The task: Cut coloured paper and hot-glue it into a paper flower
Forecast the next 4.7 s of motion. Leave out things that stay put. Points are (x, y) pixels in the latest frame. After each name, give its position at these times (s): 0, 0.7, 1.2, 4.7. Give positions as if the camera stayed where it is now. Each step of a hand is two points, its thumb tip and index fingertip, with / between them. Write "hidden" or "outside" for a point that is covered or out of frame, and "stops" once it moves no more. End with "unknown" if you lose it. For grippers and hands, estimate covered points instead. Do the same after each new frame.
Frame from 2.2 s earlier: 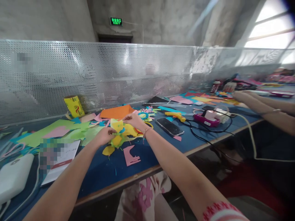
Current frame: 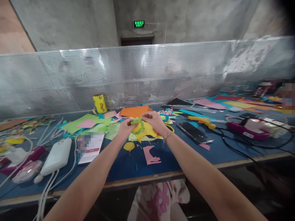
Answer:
right hand: (142, 118)/(141, 117) (141, 120)/(140, 119) (141, 119)/(140, 116) (205, 127)/(208, 121)

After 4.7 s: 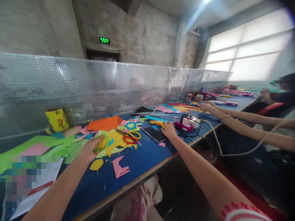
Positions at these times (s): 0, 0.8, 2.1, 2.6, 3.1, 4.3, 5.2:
right hand: (161, 128)/(163, 124) (109, 132)/(112, 133) (105, 137)/(111, 138) (106, 134)/(112, 135) (107, 134)/(111, 132) (106, 137)/(110, 135) (109, 135)/(111, 134)

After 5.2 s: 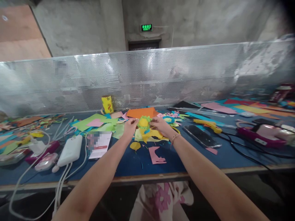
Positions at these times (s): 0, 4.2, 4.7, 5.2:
green and yellow paper flower: (144, 124) (151, 132) stops
red and yellow handled scissors: (176, 130) (162, 115) stops
pink paper with round hole: hidden (136, 115) (136, 111) (137, 106)
small plain pink paper piece: (95, 123) (105, 112) (112, 123) (112, 123)
left hand: (139, 120)/(139, 122) (102, 112)/(101, 112) unknown
right hand: (148, 123)/(150, 123) (160, 117)/(163, 115) (162, 117)/(164, 116) (158, 117)/(162, 115)

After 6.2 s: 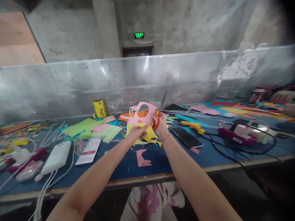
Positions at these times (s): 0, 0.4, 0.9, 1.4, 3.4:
red and yellow handled scissors: (159, 115) (149, 117) (143, 121) (141, 123) (148, 122)
pink paper with round hole: (142, 114) (129, 114) (124, 121) (124, 122) (133, 122)
left hand: (148, 123)/(146, 130) (139, 123)/(134, 128) (136, 126)/(132, 130) (134, 129)/(133, 129) (138, 128)/(136, 127)
right hand: (151, 113)/(157, 114) (141, 119)/(146, 118) (135, 125)/(142, 124) (135, 128)/(140, 124) (140, 122)/(147, 124)

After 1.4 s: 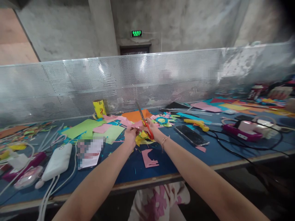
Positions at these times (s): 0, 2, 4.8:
red and yellow handled scissors: (145, 123) (153, 121) (141, 127)
pink paper with round hole: (129, 122) (138, 122) hidden
right hand: (139, 128)/(144, 124) (144, 122)/(151, 124) (135, 127)/(139, 129)

